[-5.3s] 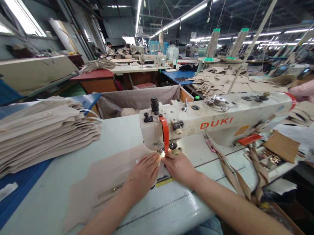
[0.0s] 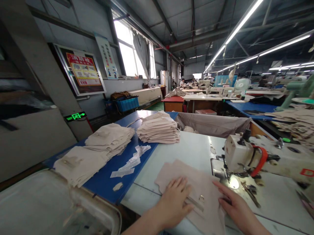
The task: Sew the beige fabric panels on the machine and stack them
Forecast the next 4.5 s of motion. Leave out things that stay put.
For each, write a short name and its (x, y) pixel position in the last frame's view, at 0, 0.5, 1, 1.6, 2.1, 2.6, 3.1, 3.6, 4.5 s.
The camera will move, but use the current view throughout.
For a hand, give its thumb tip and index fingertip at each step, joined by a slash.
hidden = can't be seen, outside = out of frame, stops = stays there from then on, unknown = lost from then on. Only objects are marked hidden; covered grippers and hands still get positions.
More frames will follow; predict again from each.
beige zippered fabric panel: (191, 195) (194, 193) (190, 191) (187, 182) (191, 181) (188, 182) (186, 180) stops
white satin label: (122, 173) (122, 173) (127, 173) (199, 183) (231, 199) (226, 189) (223, 189) (217, 181) (219, 184)
left hand: (194, 207)/(195, 186) (155, 183)/(159, 174) (128, 172)/(131, 176) (193, 181)/(195, 182) (225, 206)/(229, 208) (219, 191)/(224, 192) (218, 190)/(221, 195) (216, 186)/(222, 191) (217, 189)/(222, 192)
right hand: (220, 196)/(211, 182) (210, 212)/(199, 199) (209, 208)/(200, 194) (214, 209)/(201, 196) (229, 197)/(226, 206) (228, 194)/(227, 201) (228, 216)/(221, 207) (229, 216)/(221, 208) (231, 214)/(222, 207)

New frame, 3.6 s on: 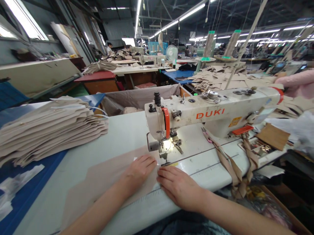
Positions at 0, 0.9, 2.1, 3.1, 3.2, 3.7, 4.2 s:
beige zippered fabric panel: (110, 184) (110, 184) (123, 168) (122, 167) (121, 165) (112, 173) (105, 210)
white satin label: (147, 162) (150, 164) (151, 149) (150, 148) (150, 147) (146, 162) (143, 179)
left hand: (150, 165)/(157, 164) (152, 166)/(158, 165) (160, 157)/(163, 150) (160, 155)/(163, 149) (160, 154)/(163, 148) (154, 161)/(157, 153) outside/(121, 208)
right hand: (161, 187)/(156, 182) (162, 183)/(157, 181) (165, 152)/(165, 154) (166, 152)/(165, 154) (166, 152)/(165, 154) (167, 153)/(165, 155) (167, 158)/(163, 159)

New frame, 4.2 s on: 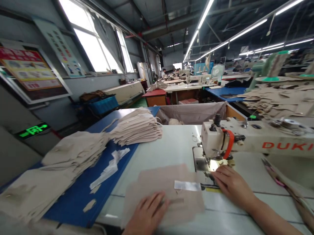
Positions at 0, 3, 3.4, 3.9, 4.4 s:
beige zippered fabric panel: (164, 196) hidden (17, 199) stops
beige zippered fabric panel: (74, 145) outside (156, 192) (160, 189) (165, 189)
left hand: outside/(169, 203) outside/(0, 152) (197, 195)/(195, 200) (177, 190)/(176, 175) (179, 191)/(180, 176)
right hand: (214, 176)/(209, 176) (213, 183)/(211, 177) (212, 182)/(206, 182) (204, 228)/(183, 194) (207, 197)/(194, 185)

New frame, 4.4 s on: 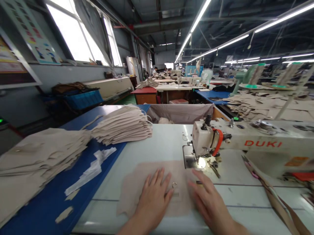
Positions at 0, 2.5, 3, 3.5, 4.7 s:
white satin label: hidden hidden hidden (100, 159) (181, 175)
bunch of white satin labels: (92, 170) (97, 165) (84, 174) (99, 167) (158, 143)
left hand: (171, 189)/(171, 174) (86, 181)/(99, 173) (110, 163)/(114, 164) (98, 157)/(102, 159) (189, 179)/(193, 181)

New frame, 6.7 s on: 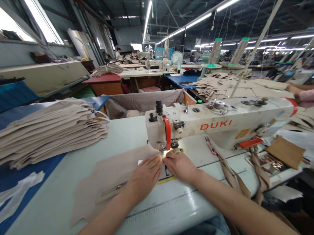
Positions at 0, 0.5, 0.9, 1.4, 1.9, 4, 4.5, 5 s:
beige zippered fabric panel: (117, 180) (118, 175) (117, 175) (119, 172) (96, 211) hidden hidden hidden
white satin label: (148, 161) (149, 158) (149, 158) (149, 154) (141, 179) hidden hidden hidden
left hand: (159, 169)/(164, 160) (160, 166)/(165, 158) (160, 166)/(165, 158) (159, 160)/(163, 155) (135, 202)/(134, 175) unknown
right hand: (165, 162)/(165, 166) (165, 160)/(166, 164) (165, 162)/(167, 165) (165, 162)/(167, 164) (165, 169)/(163, 171) unknown

